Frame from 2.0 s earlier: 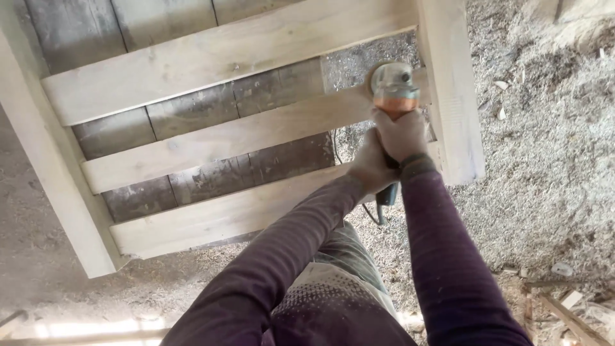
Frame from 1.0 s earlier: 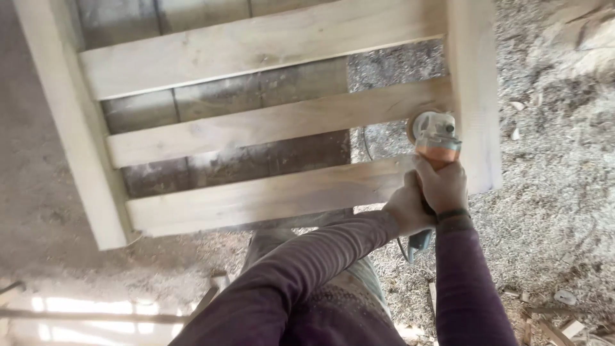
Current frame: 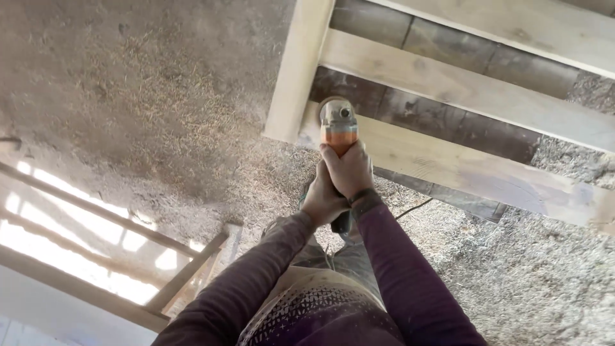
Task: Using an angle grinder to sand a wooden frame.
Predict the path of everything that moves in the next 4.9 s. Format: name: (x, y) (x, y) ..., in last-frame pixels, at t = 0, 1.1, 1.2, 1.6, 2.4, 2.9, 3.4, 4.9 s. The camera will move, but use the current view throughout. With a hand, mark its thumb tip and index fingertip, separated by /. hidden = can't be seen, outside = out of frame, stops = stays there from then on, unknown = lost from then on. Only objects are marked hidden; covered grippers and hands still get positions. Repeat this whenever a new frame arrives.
orange and silver angle grinder: (340, 143) (376, 195) (388, 200) (458, 224) (430, 188) (337, 154) (397, 189) (339, 143)
left hand: (361, 201)/(332, 159) (402, 252)/(375, 199) (415, 258)/(389, 205) (469, 281)/(446, 233) (439, 244)/(414, 200) (370, 201)/(337, 165) (428, 238)/(397, 197) (373, 186)/(344, 156)
right hand: (324, 147)/(347, 146) (359, 196)/(380, 191) (373, 201)/(392, 195) (441, 219)/(455, 222) (413, 185)/(424, 183) (323, 161)/(345, 155) (380, 191)/(399, 185) (324, 150)/(345, 144)

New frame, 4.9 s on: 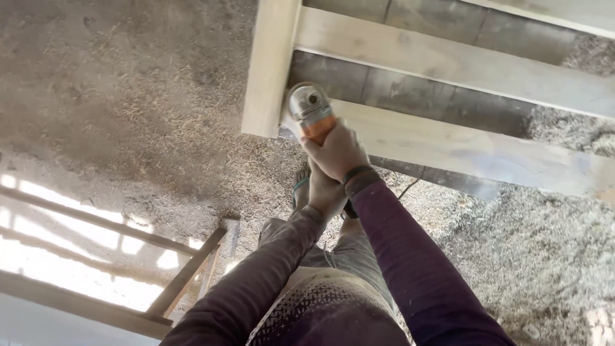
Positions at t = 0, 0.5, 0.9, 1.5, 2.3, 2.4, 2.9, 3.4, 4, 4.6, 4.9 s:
orange and silver angle grinder: (320, 131) (388, 154) (472, 174) (560, 190) (607, 206) (601, 203) (558, 187) (473, 179) (566, 214) (556, 217) (521, 208)
left hand: (360, 173)/(328, 144) (426, 201)/(394, 163) (496, 223)/(466, 182) (575, 244)/(547, 203) (595, 258)/(572, 215) (591, 257)/(569, 213) (556, 243)/(533, 200) (509, 230)/(490, 195) (575, 268)/(554, 229) (560, 271)/(535, 228) (524, 259)/(509, 217)
right hand: (305, 141)/(327, 131) (374, 160)/(395, 153) (457, 175)/(472, 171) (547, 188)/(550, 189) (593, 199)/(584, 201) (587, 197)/(578, 197) (546, 184)/(538, 186) (467, 185)/(482, 179) (553, 213)/(561, 211) (541, 211)/(536, 212) (513, 207)/(515, 204)

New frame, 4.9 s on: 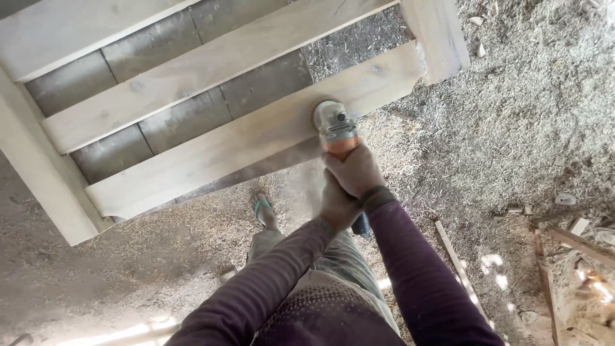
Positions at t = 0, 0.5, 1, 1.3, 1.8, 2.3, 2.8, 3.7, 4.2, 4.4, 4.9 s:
orange and silver angle grinder: (343, 149) (293, 165) (387, 139) (422, 126) (327, 133) (371, 110) (412, 97) (250, 185) (429, 188) (486, 159) (480, 71)
left hand: (374, 193)/(342, 162) (341, 194)/(318, 174) (423, 181)/(389, 155) (440, 181)/(409, 147) (369, 177)/(339, 145) (406, 160)/(372, 132) (434, 152)/(398, 123) (299, 218)/(278, 191) (268, 140)/(240, 117) (280, 109)/(244, 94) (281, 104)/(244, 96)
right hand: (328, 155)/(340, 147) (287, 178)/(305, 159) (368, 149)/(383, 137) (401, 130)/(411, 129) (314, 143)/(333, 135) (353, 124)/(365, 116) (392, 103)/(405, 106) (245, 196)/(261, 175) (413, 198)/(429, 180) (467, 171)/(479, 155) (479, 79)/(481, 63)

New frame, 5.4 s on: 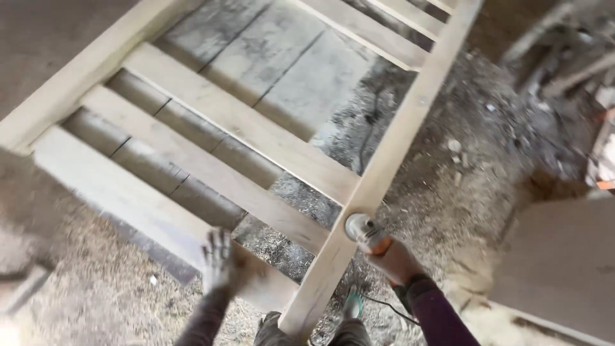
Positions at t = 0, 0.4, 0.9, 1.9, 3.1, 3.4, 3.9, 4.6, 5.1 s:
orange and silver angle grinder: (381, 247) (404, 181) (367, 233) (342, 288) (330, 324) (348, 320) (377, 263) (355, 271) (425, 167)
left hand: (231, 263)/(227, 231) (287, 336)/(270, 318) (263, 332)/(283, 312) outside/(287, 317) (242, 340)/(280, 314) (243, 340)/(280, 312) (244, 341)/(281, 312) (262, 336)/(271, 316) (316, 257)/(287, 247)
right hand: (368, 258)/(370, 247) (392, 192)/(395, 188) (360, 249)/(365, 238) (344, 305)/(346, 277) (331, 343)/(333, 312) (347, 340)/(347, 309) (373, 283)/(374, 265) (352, 292)/(353, 270) (415, 180)/(419, 173)

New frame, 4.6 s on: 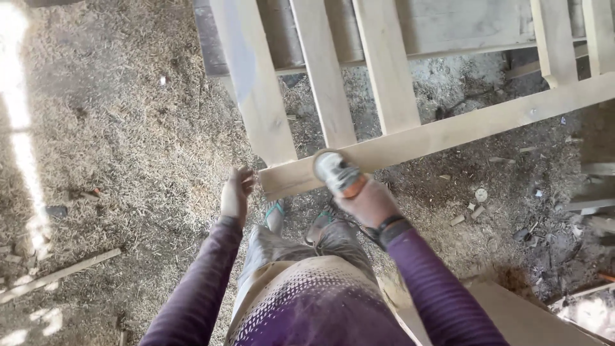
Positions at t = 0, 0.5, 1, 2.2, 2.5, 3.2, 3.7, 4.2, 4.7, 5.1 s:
orange and silver angle grinder: (353, 186) (479, 163) (554, 133) (461, 160) (513, 150) (564, 134) (485, 144) (449, 149) (526, 128) (556, 116)
left hand: (236, 172)/(250, 169) (325, 155)/(311, 125) (324, 151)/(309, 131) (323, 151)/(310, 140) (322, 151)/(308, 140) (320, 153)/(306, 142) (321, 153)/(308, 141) (319, 152)/(307, 140) (319, 152)/(308, 139) (314, 152)/(305, 154)
right hand: (337, 199)/(350, 186) (461, 165)/(467, 164) (537, 135)/(539, 136) (458, 166)/(465, 156) (499, 156)/(503, 153) (550, 131)/(551, 127) (472, 152)/(477, 145) (445, 158)/(453, 149) (511, 131)/(516, 132) (543, 110)/(550, 110)

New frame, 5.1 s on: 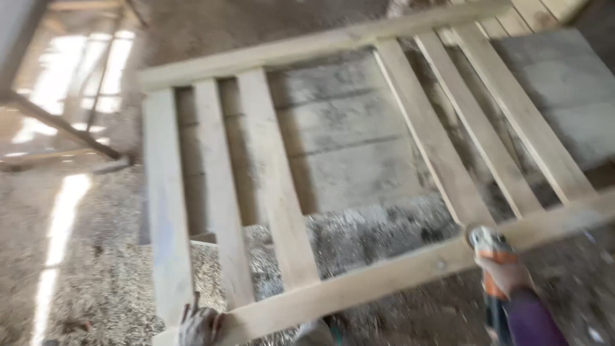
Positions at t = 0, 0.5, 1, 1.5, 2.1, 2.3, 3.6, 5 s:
orange and silver angle grinder: (496, 262) (467, 276) (427, 293) (527, 267) (601, 244) (607, 249) (577, 260) outside
left hand: (221, 312)/(216, 313) (225, 312)/(218, 300) (289, 283)/(267, 258) (366, 260)/(346, 241) (366, 258)/(346, 244) (366, 259)/(346, 246) (404, 247)/(382, 234) (437, 234)/(413, 231)
right hand: (477, 256)/(492, 254) (452, 276)/(461, 275) (425, 301)/(435, 294) (524, 280)/(535, 266) (583, 247)/(594, 244) (589, 248)/(597, 250) (577, 271)/(587, 260) outside

